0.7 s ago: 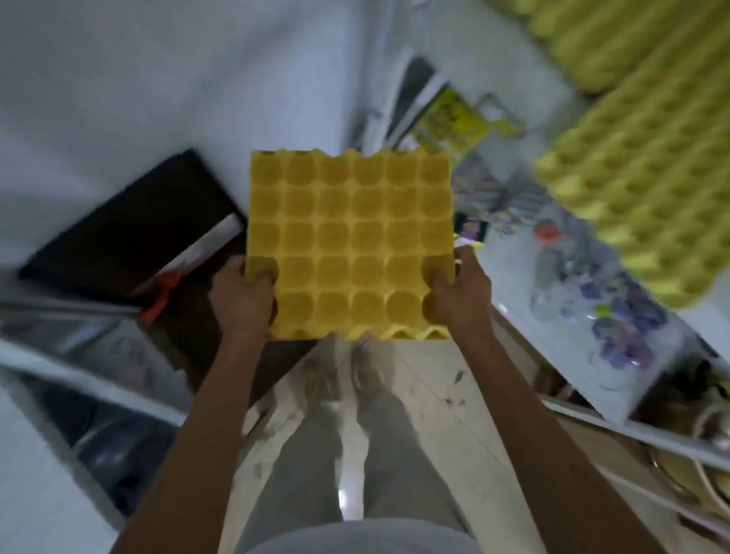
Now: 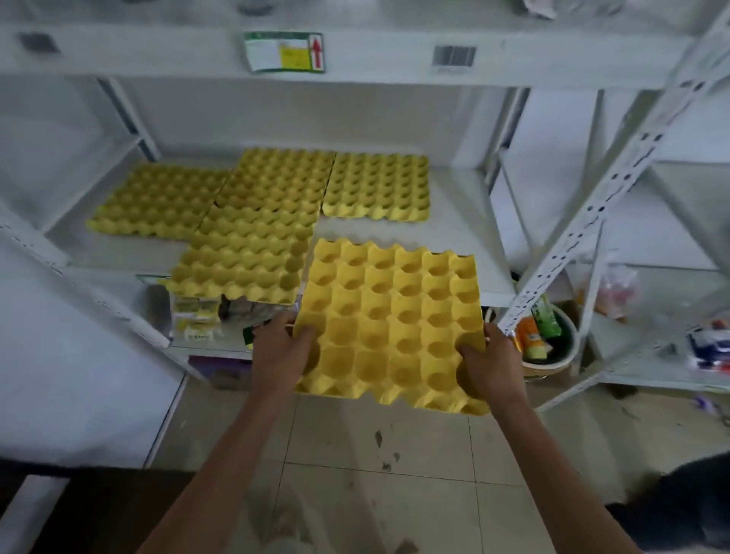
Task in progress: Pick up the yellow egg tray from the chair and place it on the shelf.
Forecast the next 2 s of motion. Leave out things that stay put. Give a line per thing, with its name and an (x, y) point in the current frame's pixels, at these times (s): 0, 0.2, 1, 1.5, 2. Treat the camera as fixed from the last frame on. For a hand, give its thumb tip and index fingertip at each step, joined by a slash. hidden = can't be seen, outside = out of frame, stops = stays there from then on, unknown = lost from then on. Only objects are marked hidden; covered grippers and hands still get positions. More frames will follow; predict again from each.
yellow egg tray: (392, 323) (400, 306) (371, 266) stops
left hand: (311, 324)/(309, 318) (318, 308)/(318, 307) (289, 260)/(286, 248) (292, 264)/(288, 249) (288, 261)/(274, 248)
right hand: (463, 343)/(473, 333) (470, 320)/(473, 322) (425, 271)/(428, 274) (425, 270)/(434, 272) (423, 265)/(439, 267)

